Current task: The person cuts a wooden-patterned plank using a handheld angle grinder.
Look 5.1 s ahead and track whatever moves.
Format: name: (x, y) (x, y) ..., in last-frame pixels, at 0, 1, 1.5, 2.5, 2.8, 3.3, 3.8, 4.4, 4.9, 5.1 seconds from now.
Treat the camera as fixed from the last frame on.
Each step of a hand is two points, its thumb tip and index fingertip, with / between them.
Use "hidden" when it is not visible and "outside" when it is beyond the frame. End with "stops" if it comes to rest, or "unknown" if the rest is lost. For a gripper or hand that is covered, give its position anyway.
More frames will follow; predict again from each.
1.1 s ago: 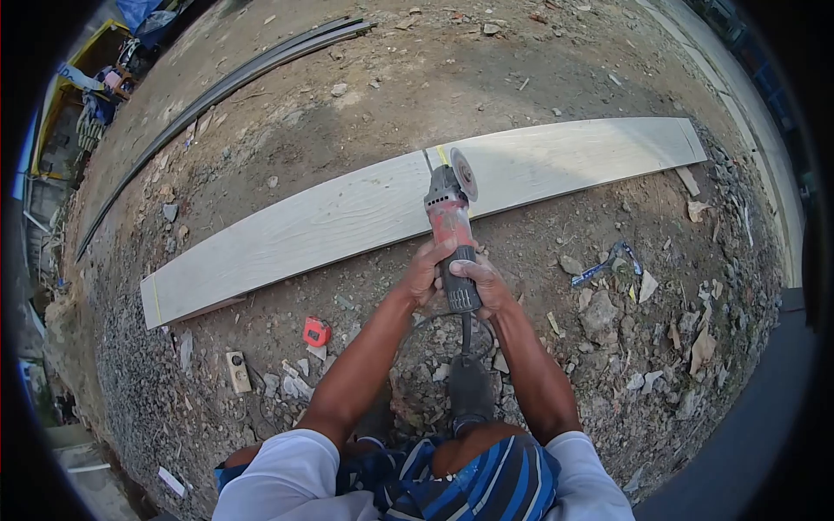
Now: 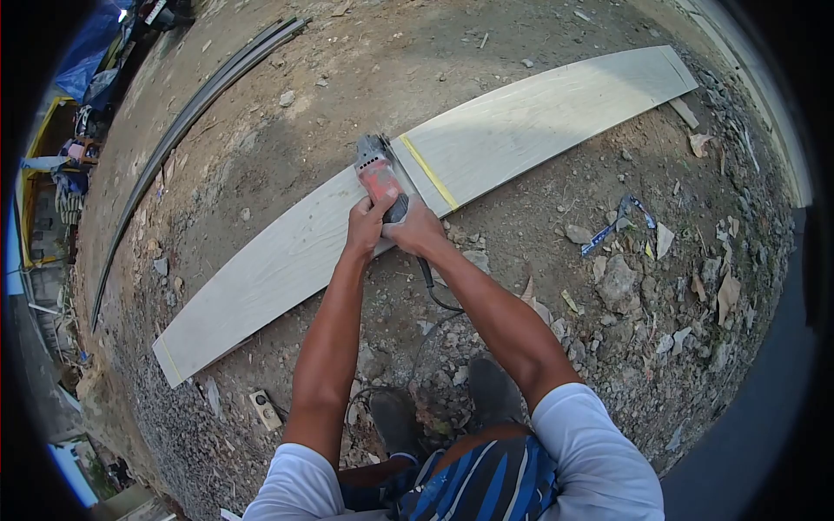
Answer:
red and grey angle grinder: (379, 180) (381, 179) (383, 180) (380, 175) (381, 179) (383, 184) (383, 183) (387, 186) (390, 193) (392, 196)
left hand: (391, 191)/(394, 195) (393, 188)/(394, 195) (396, 193)/(391, 200) (390, 184)/(390, 193) (391, 188)/(391, 198) (392, 194)/(392, 205) (389, 189)/(393, 201) (393, 194)/(396, 207) (397, 202)/(400, 214) (397, 204)/(400, 218)
right hand: (382, 228)/(411, 207) (384, 228)/(412, 204) (383, 229)/(412, 206) (378, 223)/(403, 212) (379, 226)/(407, 214) (381, 232)/(411, 203) (382, 230)/(415, 203) (387, 236)/(418, 211) (392, 242)/(422, 218) (392, 246)/(424, 219)

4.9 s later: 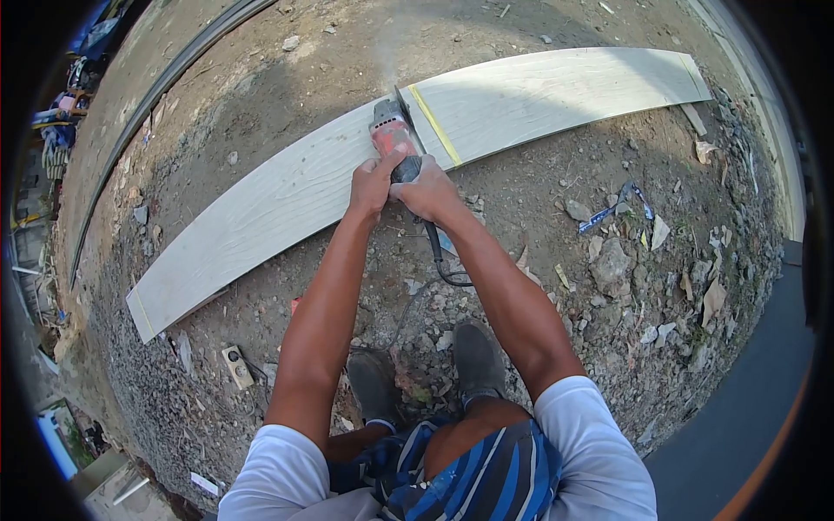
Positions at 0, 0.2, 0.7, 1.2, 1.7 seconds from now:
red and grey angle grinder: (394, 141) (395, 144) (399, 154) (405, 165) (410, 173)
left hand: (401, 149)/(401, 164) (400, 152)/(400, 168) (406, 162)/(406, 177) (410, 173)/(411, 188) (419, 177)/(422, 183)
right hand: (390, 191)/(423, 171) (390, 194)/(425, 172) (398, 207)/(429, 182) (404, 217)/(435, 182) (409, 225)/(436, 201)

